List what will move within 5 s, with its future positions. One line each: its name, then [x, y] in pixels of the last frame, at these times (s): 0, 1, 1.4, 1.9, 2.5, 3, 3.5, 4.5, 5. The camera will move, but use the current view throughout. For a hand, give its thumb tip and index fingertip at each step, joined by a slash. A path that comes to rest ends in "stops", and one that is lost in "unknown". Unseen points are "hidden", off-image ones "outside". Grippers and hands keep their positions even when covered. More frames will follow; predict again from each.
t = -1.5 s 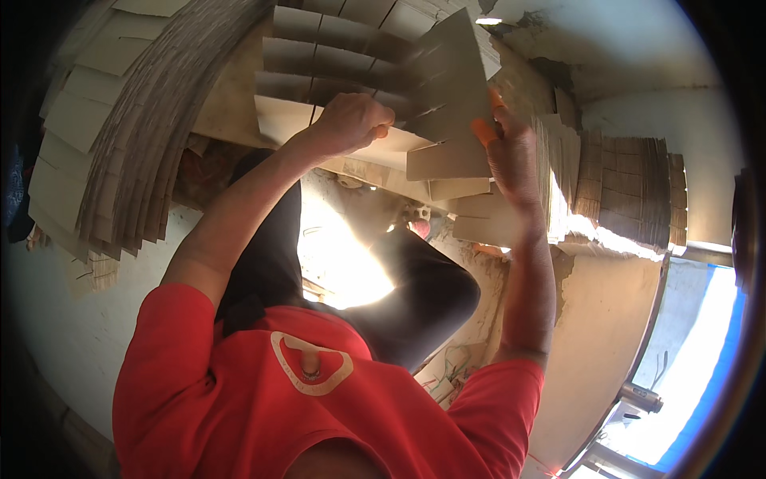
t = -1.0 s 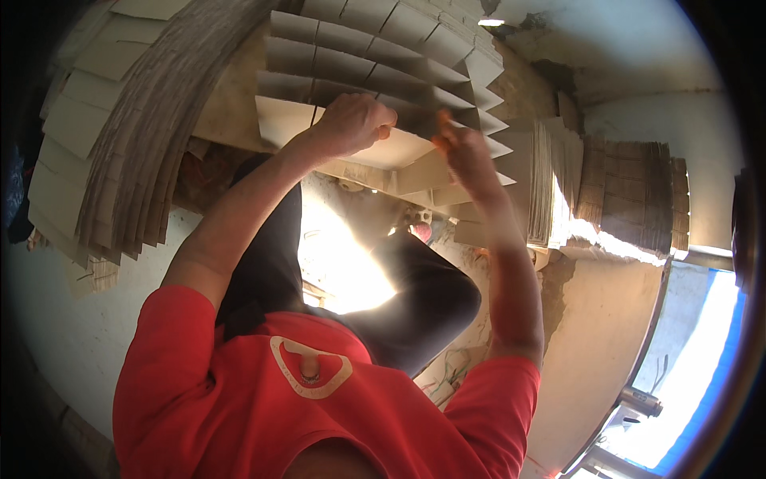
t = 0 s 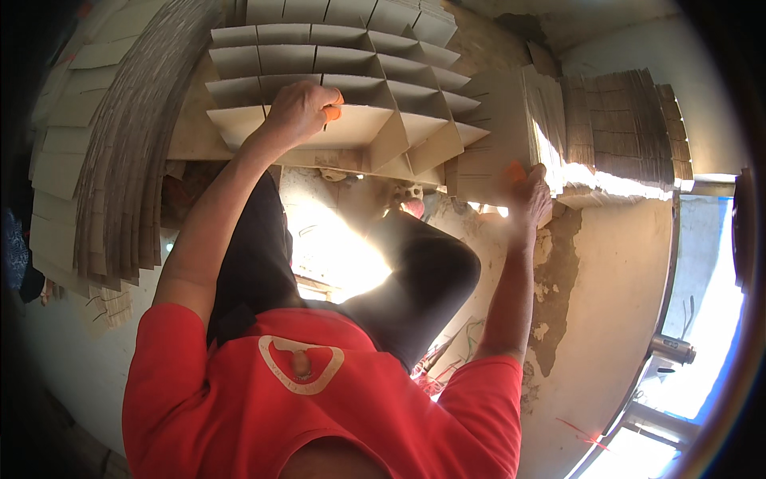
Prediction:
cardboard partition grid: [341, 90] [316, 77] [301, 71] [302, 67] [312, 72] [338, 81] [348, 90] [277, 73] [269, 79]
short slotted cardboard divider: [493, 138] [406, 59] [366, 48] [336, 66] [329, 68] [331, 98] [331, 98] hidden hidden
short slotted cardboard divider: hidden hidden hidden hidden hidden [475, 131] [480, 140] [300, 39] [274, 48]
left hand: [338, 112]/[336, 102] [295, 114]/[296, 107] [292, 112]/[301, 109] [296, 109]/[301, 105] [299, 107]/[303, 100] [298, 106]/[302, 101] [295, 103]/[298, 94] [258, 108]/[261, 97] [259, 104]/[263, 97]
right hand: [517, 167]/[532, 170] [464, 79]/[484, 43] [414, 64]/[425, 32] [364, 74]/[355, 35] [356, 95]/[355, 70] [360, 114]/[371, 73] [494, 166]/[519, 156] [358, 36]/outside [318, 39]/outside

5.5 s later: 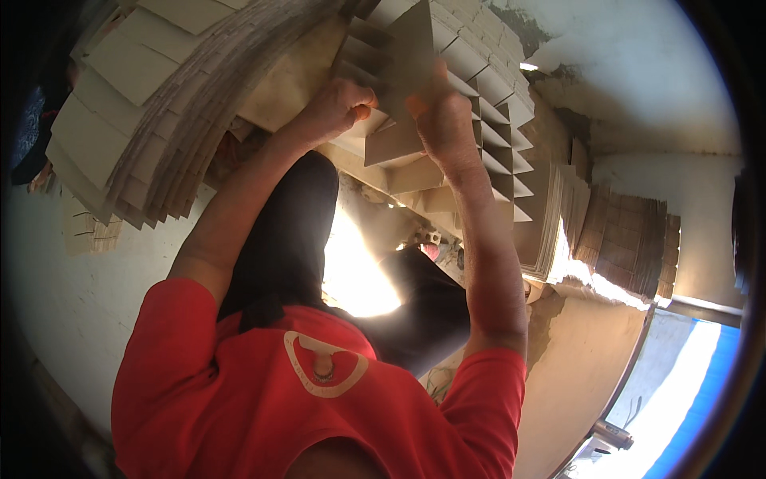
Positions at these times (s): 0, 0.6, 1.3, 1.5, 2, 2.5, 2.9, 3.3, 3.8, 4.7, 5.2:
cardboard partition grid: [449, 102] [450, 95] [455, 102] [452, 103] [428, 110] [417, 120] [416, 122] [404, 126] outside outside hidden
short slotted cardboard divider: [401, 84] [399, 81] [400, 85] [398, 87] [381, 102] hidden hidden hidden hidden hidden hidden
short slotted cardboard divider: hidden hidden hidden hidden hidden [513, 213] [513, 213] [513, 213] [513, 213] [533, 195] [571, 146]
left hand: [366, 112]/[372, 105] [365, 109]/[372, 104] [366, 112]/[373, 105] [364, 113]/[371, 106] [360, 116]/[368, 103] [381, 98]/[422, 66] [392, 94]/[407, 82] [390, 103]/[403, 102] outside [302, 16]/outside [472, 88]/[486, 70]
right hand: [418, 97]/[423, 70] [405, 111]/[414, 70] [413, 101]/[422, 71] [403, 102]/[412, 73] [375, 121]/[395, 91] [458, 127]/[470, 121] [432, 152]/[446, 153] [431, 173]/[447, 168] [558, 206]/[585, 199] [542, 235]/[549, 243] [555, 189]/[568, 190]

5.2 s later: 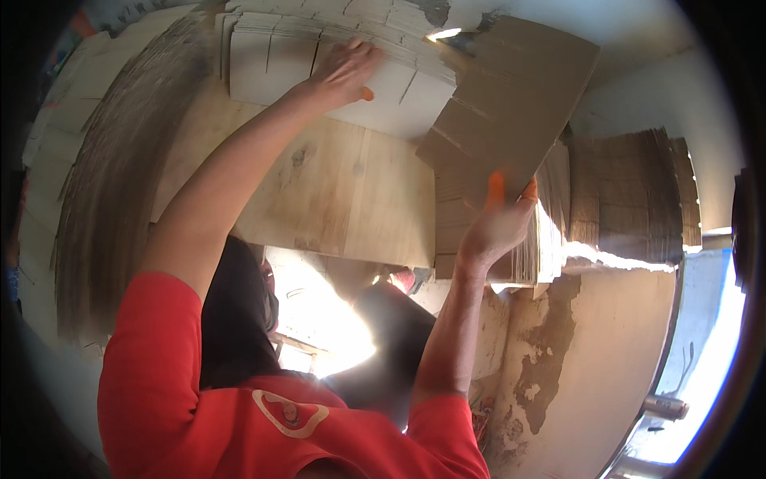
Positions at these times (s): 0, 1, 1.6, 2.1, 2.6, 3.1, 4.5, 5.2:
short slotted cardboard divider: [509, 108] [477, 113] [454, 111] [464, 106] [465, 100] [464, 106] [454, 115] [457, 95]
long slotted cardboard strip: [335, 81] [317, 113] [328, 134] [353, 174] [352, 183] [354, 192] [355, 190] [366, 219]
long slotted cardboard strip: hidden [348, 82] [348, 82] [348, 82] [339, 83] [332, 108] [372, 164] [372, 160]
long slotted cardboard strip: hidden hidden hidden hidden hidden [321, 59] [321, 59] [330, 80]
left hand: [367, 89]/[373, 60] [377, 109]/[382, 113] [402, 156]/[408, 154] [384, 99]/[397, 65] [369, 64]/[380, 53] [377, 94]/[388, 93] [413, 149]/[408, 129] [368, 66]/[382, 53]
right hand: [502, 178]/[523, 170] [479, 171]/[515, 150] [446, 171]/[464, 152] [447, 190]/[460, 167] [447, 184]/[480, 149] [455, 191]/[489, 151] [448, 205]/[473, 162] [450, 197]/[477, 161]

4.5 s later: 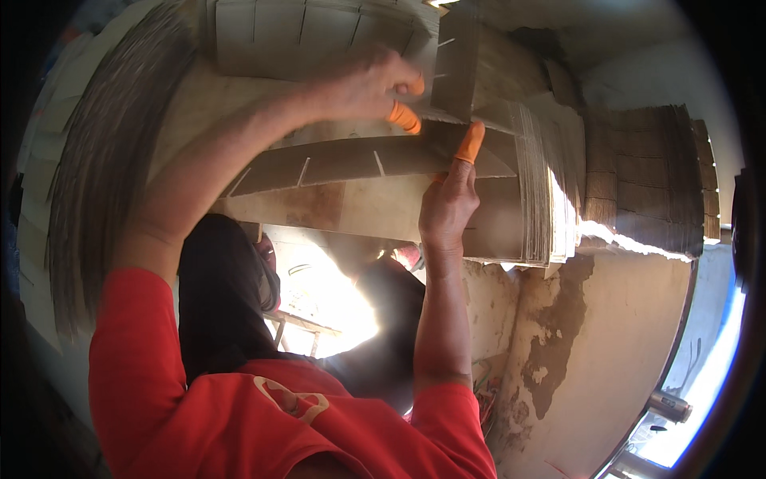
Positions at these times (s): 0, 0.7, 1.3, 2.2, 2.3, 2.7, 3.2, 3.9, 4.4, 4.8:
short slotted cardboard divider: [457, 78] [460, 57] [461, 58] [450, 81] [451, 81] [456, 84] [452, 71] [443, 86] [440, 92] [438, 98]
long slotted cardboard strip: [347, 162] [358, 196] [356, 196] [350, 192] [350, 192] [351, 183] [351, 197] [344, 196] [340, 194] [337, 199]
long slotted cardboard strip: [347, 129] [343, 120] [341, 126] [340, 151] [341, 153] [350, 147] [342, 142] [332, 148] [338, 155] [333, 164]
long slotted cardboard strip: [317, 42] [320, 48] [319, 48] [317, 62] [318, 65] [359, 79] [353, 111] [346, 114] [345, 119] [338, 124]
long slotted cardboard strip: hidden hidden hidden [311, 27] [311, 27] [311, 27] [322, 45] [327, 54] [332, 64] [329, 68]
left hand: [408, 115]/[403, 92] [363, 32]/[378, 17] [379, 25]/[387, 23] [396, 66]/[398, 64] [399, 71]/[400, 70] [411, 56]/[395, 30] [364, 32]/[377, 15] [372, 34]/[384, 26] [375, 43]/[387, 36] [370, 45]/[378, 37]
right hand: [451, 177]/[478, 129] [452, 168]/[481, 127] [456, 174]/[484, 128] [446, 182]/[475, 132] [445, 182]/[472, 133] [451, 188]/[479, 141] [445, 187]/[472, 135] [449, 190]/[469, 140] [446, 194]/[471, 137] [448, 198]/[468, 142]

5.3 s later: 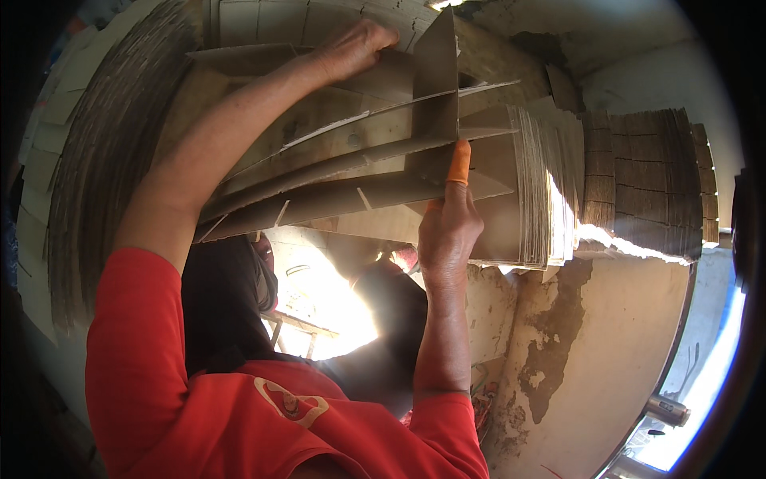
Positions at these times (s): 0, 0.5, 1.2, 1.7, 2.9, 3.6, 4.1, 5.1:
short slotted cardboard divider: [434, 105] [430, 127] [419, 180] [344, 289] stops
long slotted cardboard strip: [335, 201] [335, 203] [321, 195] [326, 186] [314, 175] [308, 181] stops
long slotted cardboard strip: [333, 165] [343, 169] [316, 179] [278, 163] stops
long slotted cardboard strip: [337, 125] [342, 135] [330, 133] [260, 97] stops
long slotted cardboard strip: [329, 69] [324, 79] [318, 85] [303, 77] [164, 113] stops
short slotted cardboard divider: hidden [491, 202] [491, 202] [485, 194] [402, 137] [385, 112] [380, 107] [358, 115]
left hand: [372, 53]/[379, 47] [367, 65]/[374, 57] [304, 125]/[309, 101] [287, 90]/[299, 64] [281, 174]/[281, 159] [299, 169]/[299, 163] [304, 167]/[307, 157] [308, 163]/[311, 156]
right hand: [447, 201]/[468, 144] [438, 203]/[454, 150] [442, 208]/[449, 156] [505, 219]/[532, 209] [486, 169]/[531, 121] [458, 147]/[492, 100] [447, 135]/[470, 86] [395, 166]/[408, 96]

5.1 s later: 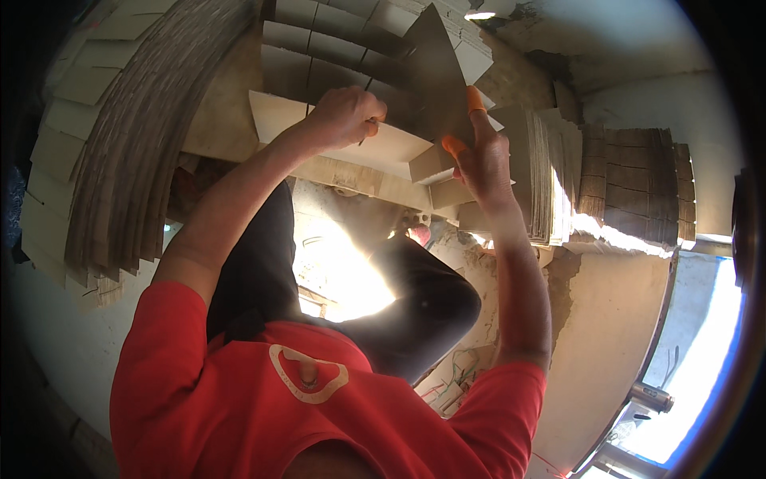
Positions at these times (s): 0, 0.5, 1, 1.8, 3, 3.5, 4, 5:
long slotted cardboard strip: [389, 110] [389, 110] [374, 117] [394, 126] [394, 126] [361, 111] [347, 94] [347, 94]
short slotted cardboard divider: [436, 96] [433, 99] [434, 101] [436, 101] [440, 108] [439, 113] [418, 122] [423, 140]
short slotted cardboard divider: hidden hidden hidden hidden [513, 171] [513, 171] [513, 171] [537, 147]
left hand: [372, 130]/[373, 125] [370, 135]/[371, 129] [382, 94]/[381, 89] [394, 101]/[391, 96] [388, 138]/[388, 137] [387, 125]/[391, 105] [381, 140]/[377, 135] [355, 124]/[362, 103]
right hand: [450, 140]/[467, 90] [445, 143]/[461, 91] [447, 150]/[466, 95] [448, 153]/[465, 99] [426, 181]/[432, 167] [484, 177]/[494, 166] [437, 171]/[448, 132] [553, 197]/[564, 199]

